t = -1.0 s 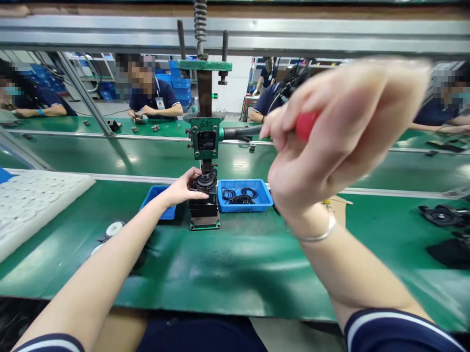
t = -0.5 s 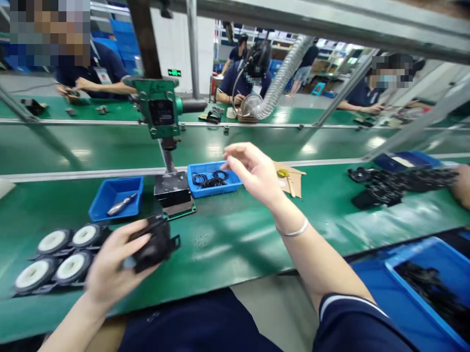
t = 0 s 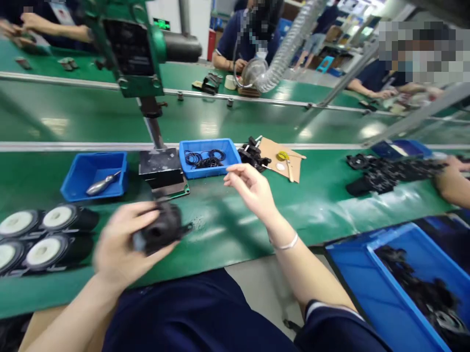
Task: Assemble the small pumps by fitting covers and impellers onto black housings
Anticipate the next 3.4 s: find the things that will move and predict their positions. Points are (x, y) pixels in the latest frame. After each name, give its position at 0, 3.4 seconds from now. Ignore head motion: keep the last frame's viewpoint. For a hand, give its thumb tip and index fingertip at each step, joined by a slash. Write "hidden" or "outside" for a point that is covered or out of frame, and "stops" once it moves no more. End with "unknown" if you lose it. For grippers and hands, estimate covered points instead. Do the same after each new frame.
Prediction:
left hand: (181, 237)/(173, 214) (206, 246)/(208, 224)
right hand: (228, 181)/(226, 174) (263, 165)/(264, 155)

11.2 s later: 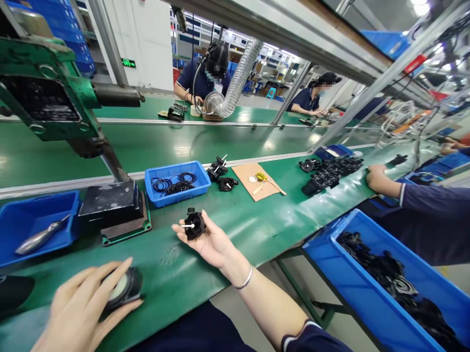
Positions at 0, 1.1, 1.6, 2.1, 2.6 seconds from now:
black pump housing with white rotor: hidden (139, 260) (129, 265) (128, 266) (127, 270)
black pump cover with impeller shaft: (194, 225) (137, 231) (128, 248) (136, 253) (139, 255)
right hand: (202, 209)/(185, 219) (136, 226)/(136, 223) (129, 253)/(123, 243) (137, 263)/(140, 245) (137, 265)/(141, 247)

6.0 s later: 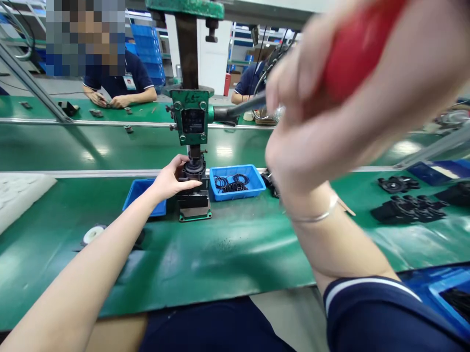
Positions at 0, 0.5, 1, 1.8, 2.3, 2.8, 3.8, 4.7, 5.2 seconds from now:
press lever with red grip: hidden (258, 49) (231, 74) stops
black pump housing with white rotor: (192, 178) (190, 183) (216, 248) (240, 253) (341, 242) hidden hidden hidden hidden
black pump cover with impeller shaft: (194, 168) (191, 174) (218, 242) (240, 244) (346, 235) hidden hidden hidden hidden
black pump housing with white rotor: (125, 236) (125, 236) (125, 236) hidden hidden hidden hidden (211, 239) (209, 245)
black pump cover with impeller shaft: (279, 194) (279, 194) (279, 194) (279, 194) (279, 194) (279, 194) (277, 201) (272, 214) (230, 216)
left hand: (200, 185)/(190, 165) (199, 197)/(191, 175) (224, 257)/(222, 235) (246, 255)/(240, 233) (268, 273)/(269, 246) (267, 272)/(275, 255) (149, 248)/(155, 218) (219, 249)/(208, 216) (215, 253)/(203, 220)

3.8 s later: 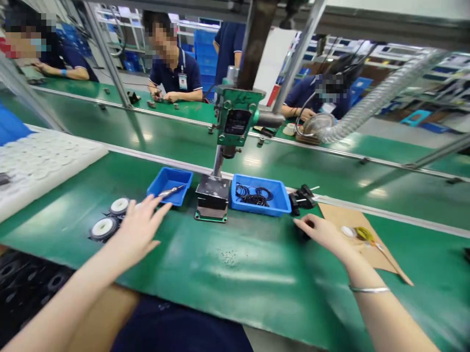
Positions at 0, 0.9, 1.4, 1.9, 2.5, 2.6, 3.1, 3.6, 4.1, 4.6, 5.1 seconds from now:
black pump housing with white rotor: hidden (218, 243) (215, 243) (207, 238) (197, 233) (194, 233) (189, 232) (187, 230) (183, 229) (185, 234) (190, 243)
black pump cover with impeller shaft: (303, 230) (293, 243) (244, 229) (222, 235) (222, 244) stops
left hand: (159, 232)/(172, 207) (223, 259)/(221, 221) (218, 262)/(215, 223) (218, 263)/(213, 221) (219, 262)/(216, 223) (218, 261)/(217, 224) (219, 263)/(217, 226) (219, 261)/(217, 227) (217, 260)/(218, 234) (216, 260)/(219, 238) (215, 262)/(219, 239)
right hand: (296, 220)/(301, 227) (293, 232)/(288, 233) (252, 211)/(241, 218) (226, 221)/(219, 222) (215, 247)/(213, 234) (214, 249)/(213, 236) (216, 248)/(217, 239) (216, 249)/(215, 238) (215, 249)/(215, 238) stops

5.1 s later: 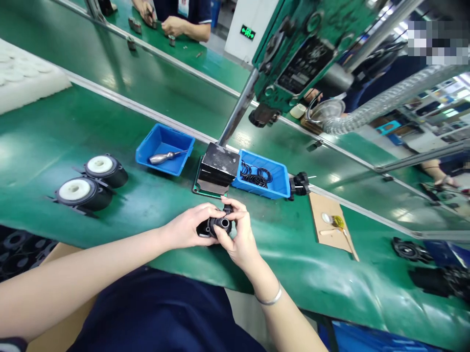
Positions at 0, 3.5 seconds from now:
black pump housing with white rotor: (208, 228) (211, 184)
black pump cover with impeller shaft: (222, 224) (211, 176)
left hand: (217, 238)/(224, 217) (215, 187)/(217, 159)

